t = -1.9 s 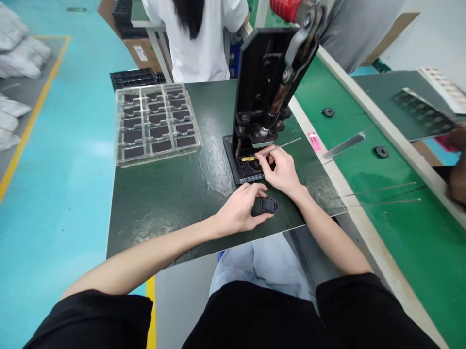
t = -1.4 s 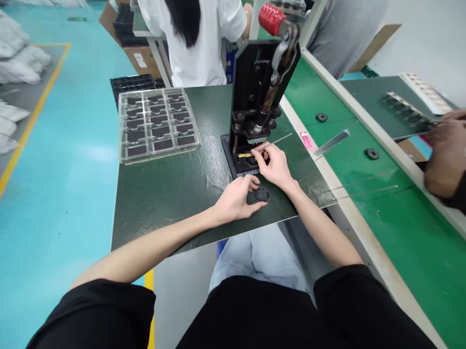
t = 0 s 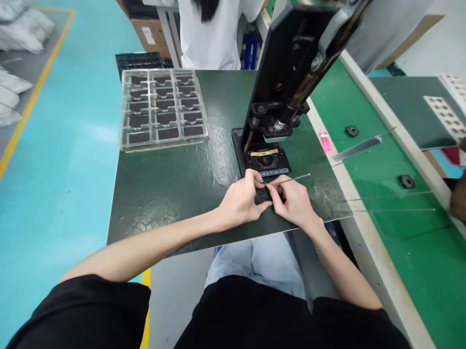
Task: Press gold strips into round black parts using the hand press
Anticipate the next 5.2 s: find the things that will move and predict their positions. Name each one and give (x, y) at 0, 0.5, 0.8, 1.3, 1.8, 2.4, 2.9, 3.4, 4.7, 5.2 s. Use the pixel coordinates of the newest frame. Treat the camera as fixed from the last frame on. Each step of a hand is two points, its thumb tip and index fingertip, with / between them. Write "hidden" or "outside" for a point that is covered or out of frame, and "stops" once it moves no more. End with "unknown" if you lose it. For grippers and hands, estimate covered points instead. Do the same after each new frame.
round black plastic part: (263, 195) (266, 194) (268, 196) (270, 196) (269, 196) (268, 198) (269, 197) (270, 169) (268, 155) (268, 155)
thin metal strip: (290, 179) (320, 177) (300, 198) (308, 216) (324, 184) (297, 184) (348, 182) (326, 202) (316, 195) (312, 193)
press lever with red grip: outside outside outside outside outside outside outside outside hidden (397, 109)
left hand: (268, 205)/(260, 184) (270, 204)/(260, 186) (273, 206)/(267, 186) (282, 225)/(285, 230) (277, 207)/(272, 188) (271, 207)/(267, 189) (272, 206)/(265, 190) (267, 179)/(261, 162) unknown
right hand: (269, 186)/(270, 191) (284, 180)/(279, 183) (308, 189)/(296, 175) (316, 216)/(336, 201) (304, 186)/(299, 191) (281, 188)/(278, 190) (326, 180)/(317, 183) (324, 194)/(318, 183) (314, 191)/(306, 185) (311, 186)/(302, 181)

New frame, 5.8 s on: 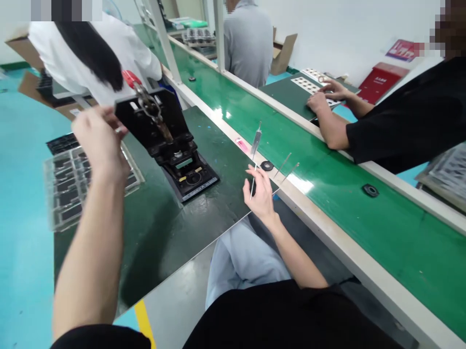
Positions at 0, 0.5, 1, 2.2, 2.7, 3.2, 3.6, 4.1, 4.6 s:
round black plastic part: (194, 177) (194, 177) (194, 177) (254, 203) (304, 145) (299, 142) hidden hidden hidden
round black plastic part: (267, 166) (257, 179) hidden (225, 187) (225, 187) (225, 187) (222, 195) (219, 204) (215, 214)
thin metal strip: (253, 181) (254, 179) (224, 199) (277, 210) (307, 148) (336, 154) (319, 220) (209, 161) (209, 165)
left hand: (108, 102)/(110, 115) (190, 200)/(196, 202) (221, 215)/(222, 202) (209, 212)/(217, 203) (210, 209)/(218, 203) (214, 208)/(220, 200) (226, 198)/(234, 192) (217, 209)/(219, 203) (224, 215)/(222, 204)
right hand: (248, 182)/(245, 172) (256, 177)/(249, 173) (218, 201)/(211, 197) (254, 211)/(263, 201) (295, 145)/(306, 144) (321, 159)/(324, 158) (302, 215)/(291, 211) (195, 166)/(201, 171) (195, 172)/(202, 178)

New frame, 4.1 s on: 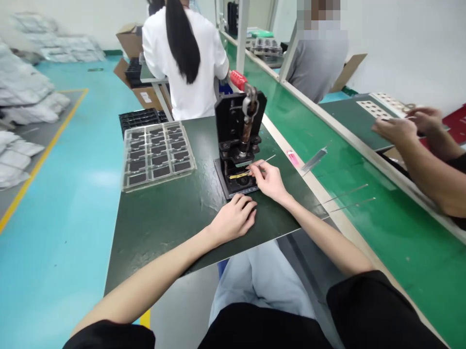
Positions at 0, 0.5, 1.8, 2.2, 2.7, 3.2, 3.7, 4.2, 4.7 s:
round black plastic part: (259, 208) (253, 216) (247, 211) stops
thin metal strip: (262, 163) (260, 166) (284, 168) (273, 196) (261, 201) (276, 192) (262, 200) (261, 200) (260, 197)
left hand: (256, 212)/(257, 206) (262, 220)/(260, 208) (260, 224)/(252, 192) (258, 219)/(252, 195) stops
right hand: (250, 164)/(248, 169) (246, 170)/(247, 177) (266, 173)/(262, 176) (258, 202)/(258, 207) (255, 205)/(255, 214) (284, 198)/(272, 181) (270, 200)/(257, 194) (270, 200)/(258, 193) (261, 199)/(257, 184)

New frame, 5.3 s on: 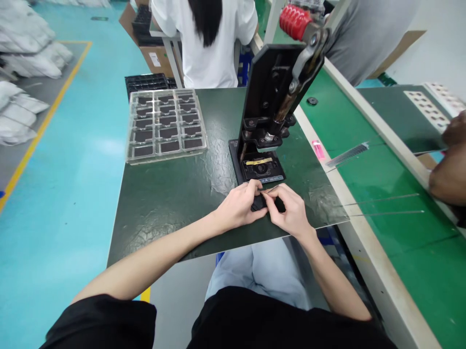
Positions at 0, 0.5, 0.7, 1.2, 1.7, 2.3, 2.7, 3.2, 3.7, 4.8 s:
round black plastic part: (258, 203) (258, 200) (259, 201) (259, 201) (262, 203) (262, 168) stops
thin metal strip: (271, 191) (273, 194) (274, 195) (276, 197) (273, 200) (282, 163) (281, 160) (340, 142) hidden hidden
press lever with red grip: (295, 22) (295, 22) (295, 22) (295, 22) (295, 22) (295, 22) (295, 22) (295, 22) outside (293, 17)
left hand: (264, 208)/(262, 192) (274, 209)/(261, 187) (254, 182)/(252, 181) (254, 182)/(252, 182) (254, 181)/(251, 182) (253, 180)/(250, 180) (252, 181)/(250, 181) (252, 182)/(250, 182) (252, 184)/(246, 181) (251, 183)/(244, 181)
right hand: (267, 196)/(267, 205) (321, 199)/(306, 200) (305, 199)/(300, 208) (265, 200)/(271, 210) (261, 212)/(262, 201) (264, 175)/(262, 160) (263, 175)/(261, 158) (321, 135)/(310, 145) outside/(323, 28) (358, 49)/(327, 90)

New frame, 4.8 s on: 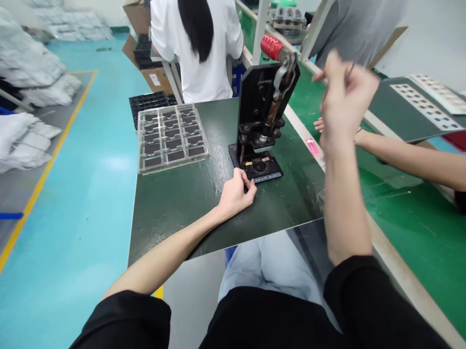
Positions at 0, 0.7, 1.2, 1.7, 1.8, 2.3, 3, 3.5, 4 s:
round black plastic part: (261, 167) (293, 169) (418, 148) (419, 141) (419, 141) (419, 141) (419, 141) (419, 141) hidden
round black plastic part: (314, 124) (314, 124) (314, 124) (314, 124) (314, 124) (307, 126) (315, 125) (267, 198) (266, 201)
thin metal strip: hidden (300, 170) (359, 139) (410, 111) (382, 102) (354, 117) (308, 142) (281, 205) (283, 156)
left hand: (253, 183)/(245, 182) (248, 181)/(240, 181) (247, 180)/(238, 180) (247, 181)/(238, 181) (247, 181)/(239, 182) (247, 182)/(240, 183) (248, 183)/(244, 184) (264, 201)/(265, 189) (271, 211)/(265, 195)
right hand: (329, 60)/(309, 94) (280, 175)/(289, 172) (383, 153)/(400, 155) (379, 112)/(385, 118) (359, 113)/(364, 116) (296, 134)/(298, 126) (297, 142)/(299, 138) (278, 202)/(275, 203) (278, 154)/(268, 162)

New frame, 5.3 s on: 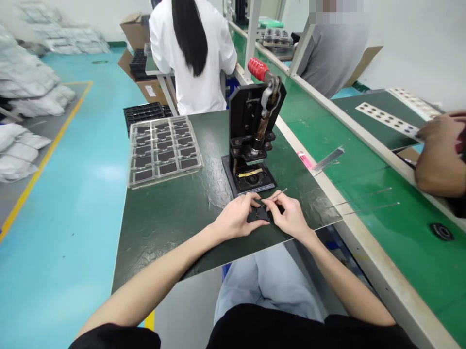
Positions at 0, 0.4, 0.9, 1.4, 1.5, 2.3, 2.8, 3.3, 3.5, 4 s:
round black plastic part: (259, 212) (257, 214) (260, 213) (261, 213) (262, 214) (261, 214) (264, 211) (262, 212) (264, 213) (255, 176)
thin metal strip: (275, 196) (269, 200) (292, 196) (283, 200) (281, 199) (271, 201) (275, 200) (280, 210) (283, 215) hidden
left hand: (267, 226)/(260, 201) (266, 224)/(258, 203) (269, 225)/(256, 205) (269, 225)/(257, 206) (270, 225)/(257, 206) (269, 225)/(258, 206) (270, 225)/(257, 207) (272, 227)/(260, 199) (253, 193)/(248, 189) (241, 188)/(238, 185)
right hand: (264, 199)/(269, 208) (262, 204)/(264, 212) (293, 195)/(280, 186) (279, 201)/(268, 195) (276, 202)/(265, 195) (267, 203)/(269, 210) (276, 196)/(278, 207) (282, 210)/(276, 208) (265, 226)/(262, 206) (260, 181)/(257, 170)

